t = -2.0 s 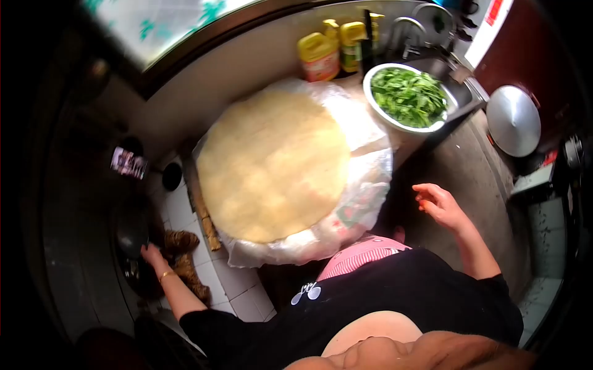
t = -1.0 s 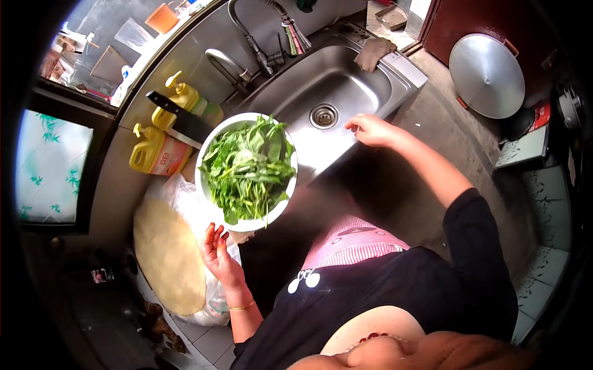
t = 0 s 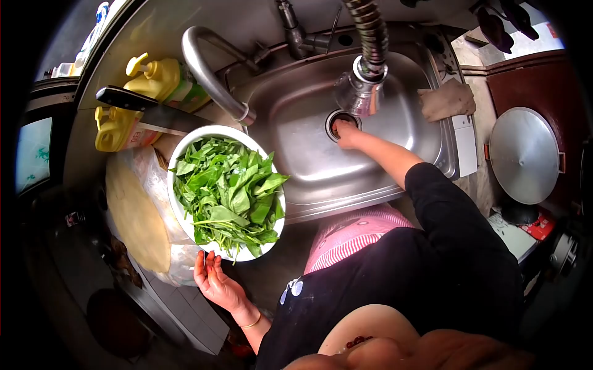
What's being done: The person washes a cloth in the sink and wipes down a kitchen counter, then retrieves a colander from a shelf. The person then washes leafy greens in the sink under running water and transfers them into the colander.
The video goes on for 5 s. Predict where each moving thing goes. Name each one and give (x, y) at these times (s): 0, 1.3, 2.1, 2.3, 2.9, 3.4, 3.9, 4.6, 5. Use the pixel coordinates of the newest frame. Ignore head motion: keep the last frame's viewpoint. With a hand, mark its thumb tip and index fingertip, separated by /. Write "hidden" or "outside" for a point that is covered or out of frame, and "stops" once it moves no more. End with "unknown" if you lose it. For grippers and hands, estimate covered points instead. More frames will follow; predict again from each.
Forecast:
left hand: (208, 266)/(199, 255) (255, 282)/(244, 268) (248, 280)/(238, 269) (244, 287)/(234, 276) (240, 283)/(231, 273) unknown
right hand: (343, 137)/(337, 128) (456, 46)/(451, 36) (354, 126)/(344, 123) (347, 130)/(337, 126) (349, 133)/(339, 126) (351, 137)/(338, 129) (353, 139)/(342, 131) (467, 81)/(461, 65) unknown

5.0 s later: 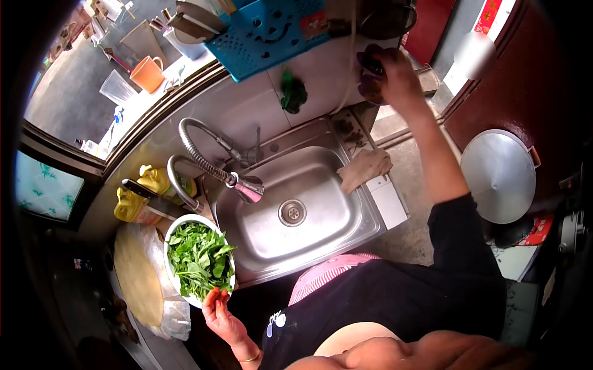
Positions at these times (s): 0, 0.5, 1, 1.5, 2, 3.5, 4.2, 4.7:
round metal sink stopper: hidden hidden (306, 216) (281, 241) (295, 218) (292, 212) stops
left hand: (216, 301)/(212, 291) (233, 299)/(229, 290) (285, 245)/(285, 228) (279, 246)/(280, 242) (262, 257)/(257, 248) (268, 261)/(264, 258) stops
right hand: (384, 70)/(376, 57) (368, 56)/(367, 53) (310, 208)/(303, 206) (291, 242)/(285, 237) (296, 217)/(295, 215) (266, 150)/(259, 144) (262, 188)/(260, 190) (245, 177)/(236, 161)

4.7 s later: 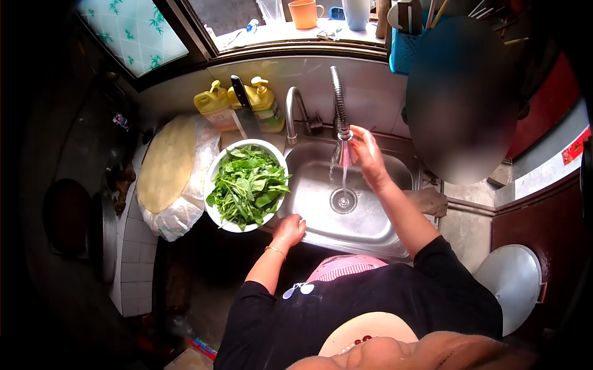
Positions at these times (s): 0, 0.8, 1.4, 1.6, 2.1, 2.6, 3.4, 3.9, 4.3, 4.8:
white plastic basin: (246, 185) (246, 185) (246, 185) (246, 185) (246, 185) (246, 185) (246, 185) (249, 186) (250, 184) (264, 183)
leafy greens: (248, 186) (248, 186) (248, 186) (248, 186) (248, 186) (248, 186) (248, 186) (252, 188) (254, 186) (267, 180)
left hand: (303, 221)/(300, 221) (304, 222)/(301, 224) (304, 222)/(302, 223) (304, 222)/(302, 223) (304, 221)/(301, 221) (303, 220)/(300, 220) (231, 217)/(230, 212) (211, 205)/(212, 201) (215, 209)/(213, 199) (234, 199)/(231, 192)
right hand: (355, 142)/(353, 126) (336, 157)/(342, 149) (348, 166)/(339, 153) (350, 166)/(338, 154) (335, 159)/(341, 143) (340, 158)/(336, 145) (350, 179)/(350, 172) (339, 214)/(337, 208) (264, 226)/(251, 188) (260, 209)/(250, 184)

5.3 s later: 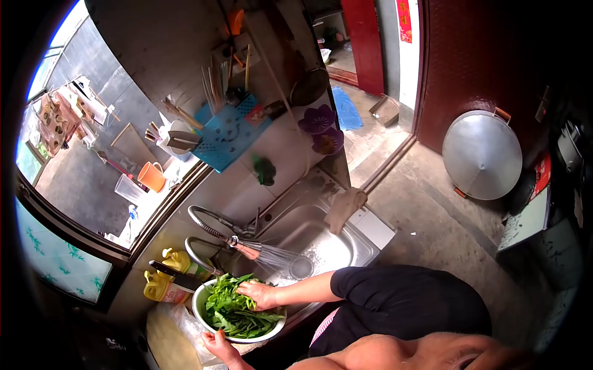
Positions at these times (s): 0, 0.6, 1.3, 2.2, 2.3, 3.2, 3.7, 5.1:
white plastic basin: (239, 311) (244, 308) (246, 305) (235, 311) (238, 309) (285, 267) (291, 270) (271, 286)
leafy greens: (238, 307) (255, 295) (265, 290) (286, 277) (291, 277) stops
left hand: (219, 332)/(214, 337) (221, 327)/(217, 330) (229, 319)/(223, 325) (219, 326)/(215, 331) (218, 326)/(215, 330) (280, 305)/(283, 299) (293, 302)/(296, 296) (279, 317)/(280, 310)
right hand: (251, 307)/(236, 290) (277, 273)/(278, 265) (270, 329)/(236, 313) (289, 255)/(296, 236) (293, 257)/(297, 235) (294, 230)/(285, 223) (289, 248)/(285, 244) (288, 254)/(277, 248)

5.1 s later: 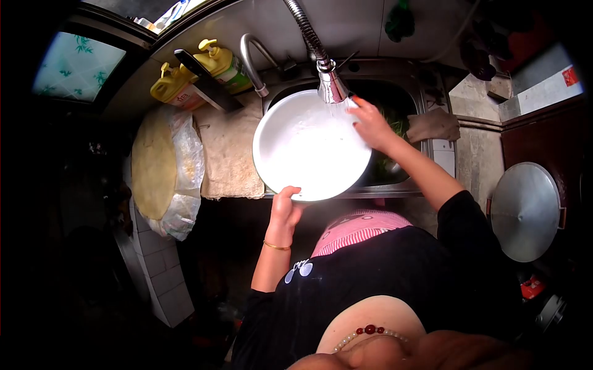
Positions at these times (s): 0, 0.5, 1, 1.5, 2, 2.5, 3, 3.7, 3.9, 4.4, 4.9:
white plastic basin: (312, 145) (303, 154) (272, 139) (262, 137) (254, 146) (243, 167) (230, 159) stops
beige cleaning cloth: (433, 126) (433, 126) (433, 126) (433, 126) (433, 126) (422, 130) (414, 135) (432, 163) (454, 151) (441, 156) (399, 170)
left hand: (298, 187)/(302, 177) (287, 195)/(290, 183) (266, 181)/(260, 167) (260, 185)/(228, 170) (255, 195)/(221, 182) (239, 213)/(240, 201) (227, 207)/(236, 193) (406, 170)/(403, 135) (413, 160)/(413, 148) (414, 170)/(414, 163) (387, 175)/(378, 160)
right hand: (357, 123)/(349, 109) (372, 136)/(369, 120) (379, 146)/(375, 137) (391, 143)/(388, 134) (408, 129)/(409, 115) (430, 129)/(439, 116) (429, 133)/(431, 118) (407, 153)/(399, 136) (422, 148)/(415, 110) (413, 153)/(408, 144) (397, 170)/(386, 156)

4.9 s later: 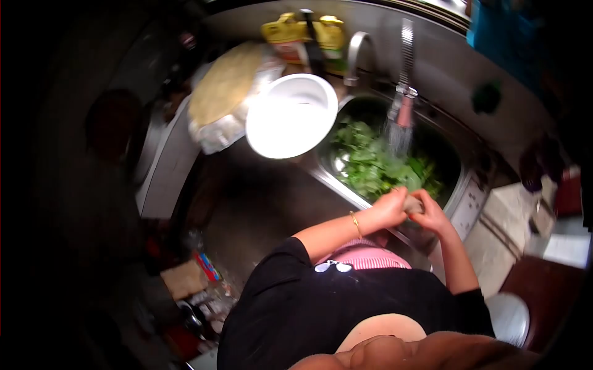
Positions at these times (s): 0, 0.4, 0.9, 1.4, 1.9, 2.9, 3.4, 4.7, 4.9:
beige cleaning cloth: (412, 203) (328, 230) (203, 275) (177, 292) (151, 252) (122, 222) (117, 188) (123, 196) (127, 200)
left hand: (403, 212)/(404, 196) (352, 227)/(353, 209) (247, 263)/(246, 256) (212, 281)/(204, 268) (179, 250)/(176, 247) (144, 225)/(143, 223) (132, 189)/(131, 188) (130, 204)/(128, 201) (135, 205)/(134, 201)
right hand: (412, 213)/(411, 196) (358, 219)/(356, 204) (239, 255)/(236, 246) (205, 272)/(202, 266) (184, 244)/(180, 238) (138, 215)/(138, 214) (134, 175)/(131, 173) (134, 203)/(132, 197) (140, 209)/(139, 204)

